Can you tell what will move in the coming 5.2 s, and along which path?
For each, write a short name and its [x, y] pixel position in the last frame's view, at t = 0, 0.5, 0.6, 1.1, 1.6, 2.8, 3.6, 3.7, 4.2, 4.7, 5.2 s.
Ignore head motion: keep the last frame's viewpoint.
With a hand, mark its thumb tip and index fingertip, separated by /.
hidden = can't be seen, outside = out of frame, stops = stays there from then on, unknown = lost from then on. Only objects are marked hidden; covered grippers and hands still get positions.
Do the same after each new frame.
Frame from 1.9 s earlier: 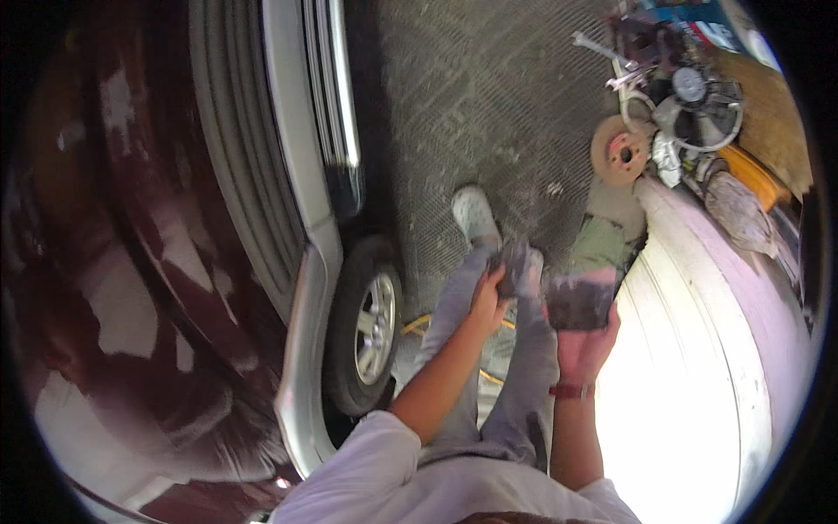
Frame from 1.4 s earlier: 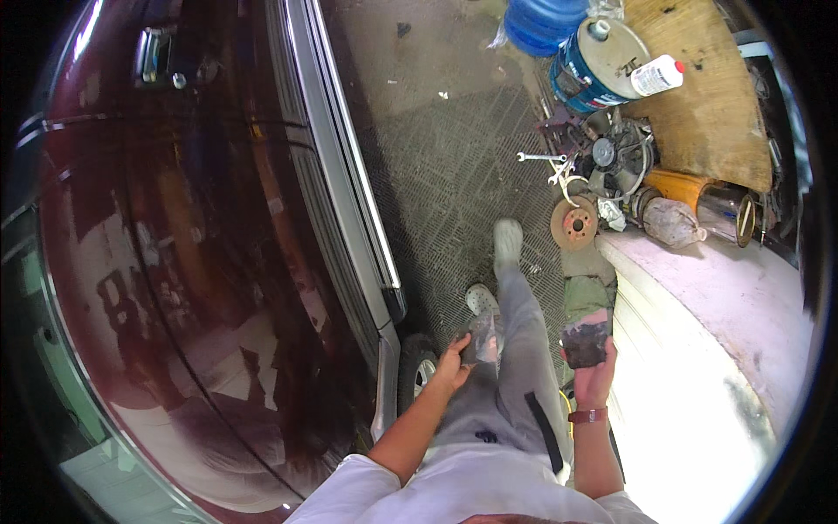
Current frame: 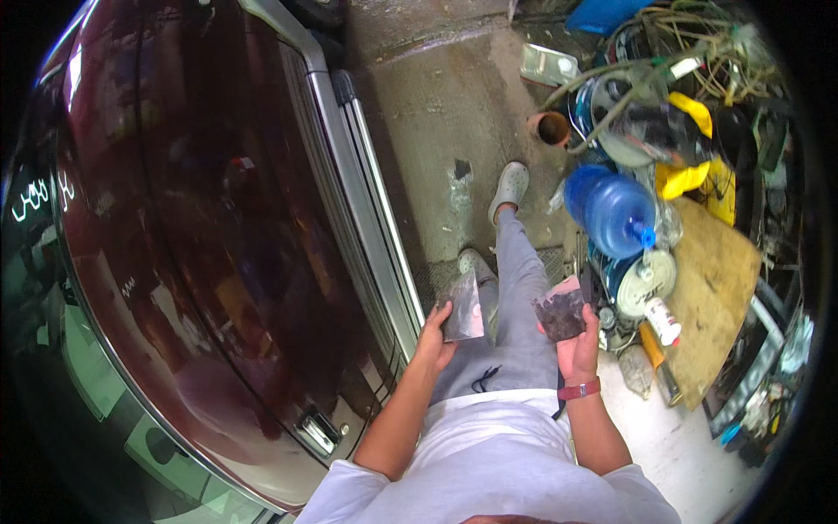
silver metal putty spreader: [461, 308] [460, 179] [443, 159] [351, 55] outside outside outside outside outside stops
dark metal putty spreader with pink edge: [560, 310] [564, 169] [546, 144] [450, 13] outside outside outside outside outside outside outside
left hand: [446, 301]/[452, 297] [442, 171]/[450, 171] [429, 150]/[438, 153] [339, 47]/[332, 61] outside/[303, 2] outside outside outside outside outside outside
right hand: [588, 305]/[570, 294] [595, 155]/[574, 155] [579, 127]/[558, 131] outside/[462, 8] outside unknown

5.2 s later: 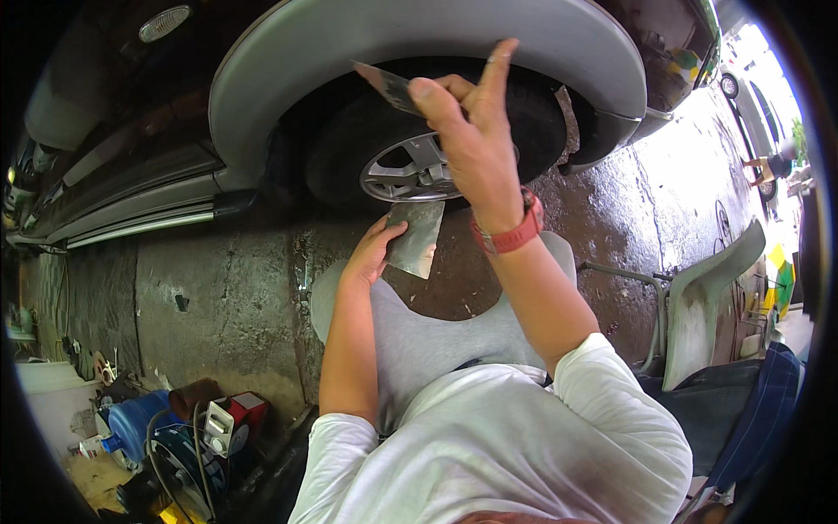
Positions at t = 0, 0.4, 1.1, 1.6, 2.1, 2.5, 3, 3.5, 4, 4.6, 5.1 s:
silver metal putty spreader: [414, 237] [411, 249] [404, 255] [400, 259] [420, 234] [420, 250] [415, 256] [409, 263] [433, 211] [429, 208] [425, 255]
dark metal putty spreader with pink edge: [392, 88] [315, 126] [316, 124] [301, 144] [368, 114] [285, 165] [253, 188] [257, 189] [244, 215] [259, 242] [571, 247]
left hand: [408, 223]/[417, 211] [404, 223]/[409, 212] [382, 223]/[385, 215] [393, 224]/[394, 215] [413, 220]/[420, 209] [412, 220]/[417, 208] [407, 228]/[414, 214] [410, 226]/[418, 211] [412, 233]/[415, 216] [407, 230]/[409, 215] [419, 238]/[408, 234]
right hand: [411, 92]/[514, 60] [306, 138]/[417, 36] [312, 141]/[410, 33] [296, 162]/[379, 46] [380, 118]/[487, 55] [292, 168]/[374, 70] [264, 193]/[330, 91] [267, 193]/[321, 94] [253, 216]/[282, 128] [265, 239]/[270, 188] [602, 250]/[582, 232]

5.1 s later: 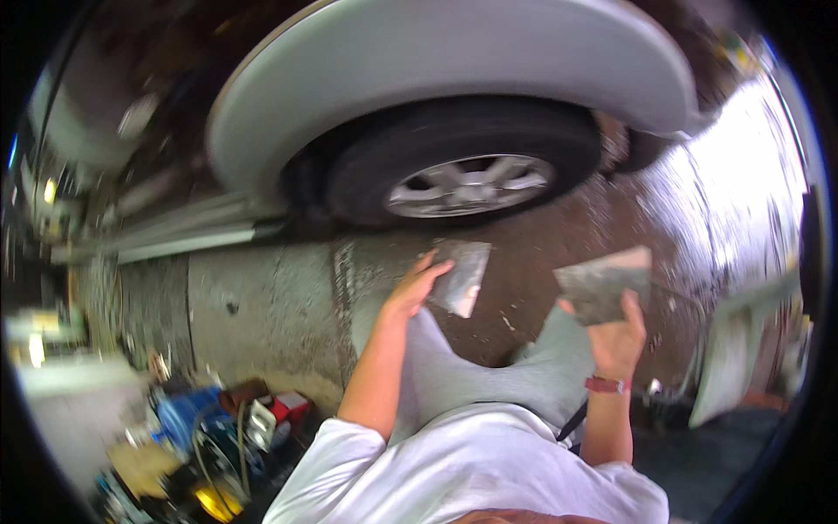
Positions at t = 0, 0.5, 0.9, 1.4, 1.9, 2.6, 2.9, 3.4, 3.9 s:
silver metal putty spreader: [458, 276] [597, 262] hidden hidden hidden hidden hidden hidden hidden
dark metal putty spreader with pink edge: [604, 287] [692, 349] hidden hidden hidden hidden hidden hidden hidden
left hand: [451, 262]/[444, 252] [605, 249]/[564, 226] unknown
right hand: [635, 294]/[617, 270] [678, 387]/[699, 331] unknown

